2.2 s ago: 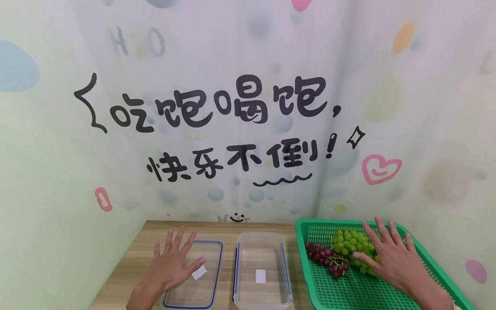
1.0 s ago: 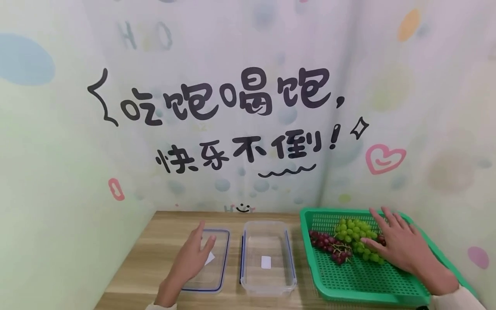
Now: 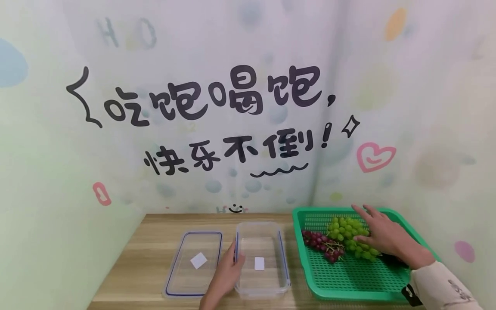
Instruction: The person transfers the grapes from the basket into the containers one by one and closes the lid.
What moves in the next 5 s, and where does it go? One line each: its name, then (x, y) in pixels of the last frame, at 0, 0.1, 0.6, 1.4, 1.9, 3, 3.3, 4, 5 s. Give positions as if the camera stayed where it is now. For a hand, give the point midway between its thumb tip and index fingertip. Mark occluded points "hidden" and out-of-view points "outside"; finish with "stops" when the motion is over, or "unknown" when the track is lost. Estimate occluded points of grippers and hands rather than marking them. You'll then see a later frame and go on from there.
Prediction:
green grape bunch: (345, 227) (345, 227) (345, 227) (343, 227) (339, 227) (336, 215) (331, 212) (314, 204) (292, 204)
right hand: (350, 222) (348, 222) (344, 226) (340, 228) (339, 227) (337, 214) (332, 211) (315, 204) (292, 204)

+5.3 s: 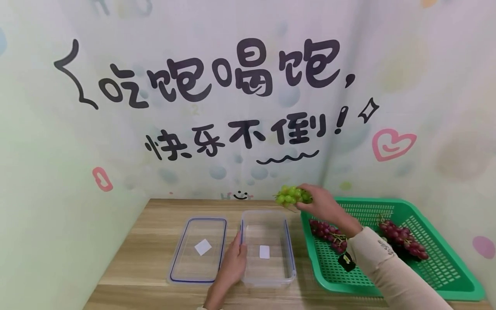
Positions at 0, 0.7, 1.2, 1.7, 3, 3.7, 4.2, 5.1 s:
green grape bunch: (294, 196) (275, 201) (267, 205) (262, 208) (259, 221) (259, 227) (263, 229) (263, 229)
right hand: (293, 196) (275, 202) (269, 206) (264, 210) (262, 220) (264, 219) (264, 217) (283, 203)

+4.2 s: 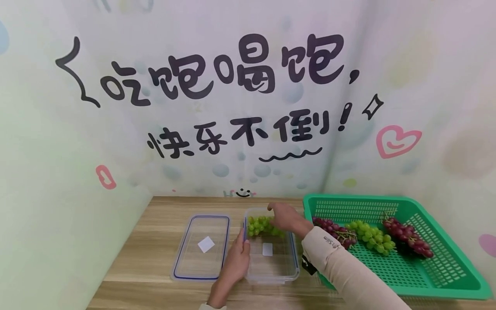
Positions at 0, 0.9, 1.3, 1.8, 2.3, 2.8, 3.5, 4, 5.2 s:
right hand: (267, 216) (286, 201) (301, 198) (315, 204) (321, 211) (322, 216) (322, 224) (324, 227) (326, 225)

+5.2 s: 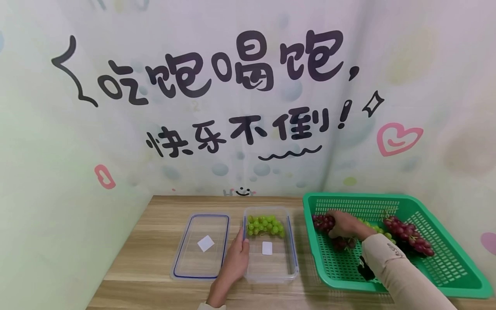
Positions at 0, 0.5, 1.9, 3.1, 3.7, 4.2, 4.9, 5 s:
red grape bunch: (332, 229) (332, 226) (332, 213) (318, 201) (306, 197) (292, 201) (278, 204) (277, 205)
right hand: (326, 224) (325, 221) (324, 208) (311, 199) (300, 196) (287, 199) (273, 203) (271, 204)

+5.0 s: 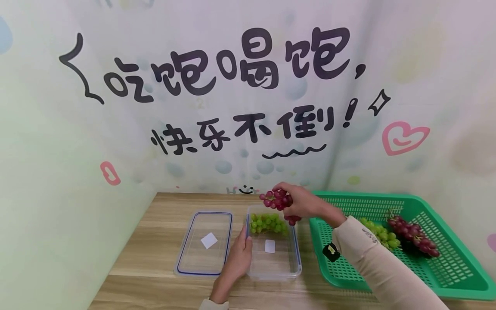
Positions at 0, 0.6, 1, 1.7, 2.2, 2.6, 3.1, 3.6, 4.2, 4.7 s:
red grape bunch: (281, 203) (273, 210) (271, 217) (270, 227) (269, 232) (268, 236) (271, 248) stops
right hand: (275, 202) (269, 209) (266, 216) (264, 225) (266, 227) (266, 225) (271, 216) (280, 208) (297, 202) (309, 199)

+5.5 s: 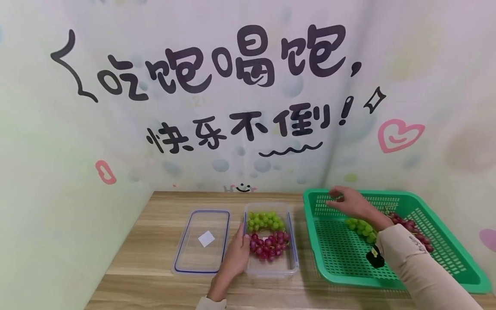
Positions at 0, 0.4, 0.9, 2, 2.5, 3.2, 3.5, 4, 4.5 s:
green grape bunch: (363, 229) (363, 229) (363, 229) (369, 232) (369, 231) (369, 232) (364, 230) (355, 225) (348, 217)
right hand: (326, 198) (333, 201) (341, 206) (354, 219) (358, 223) (359, 223) (356, 220) (349, 214) (342, 208)

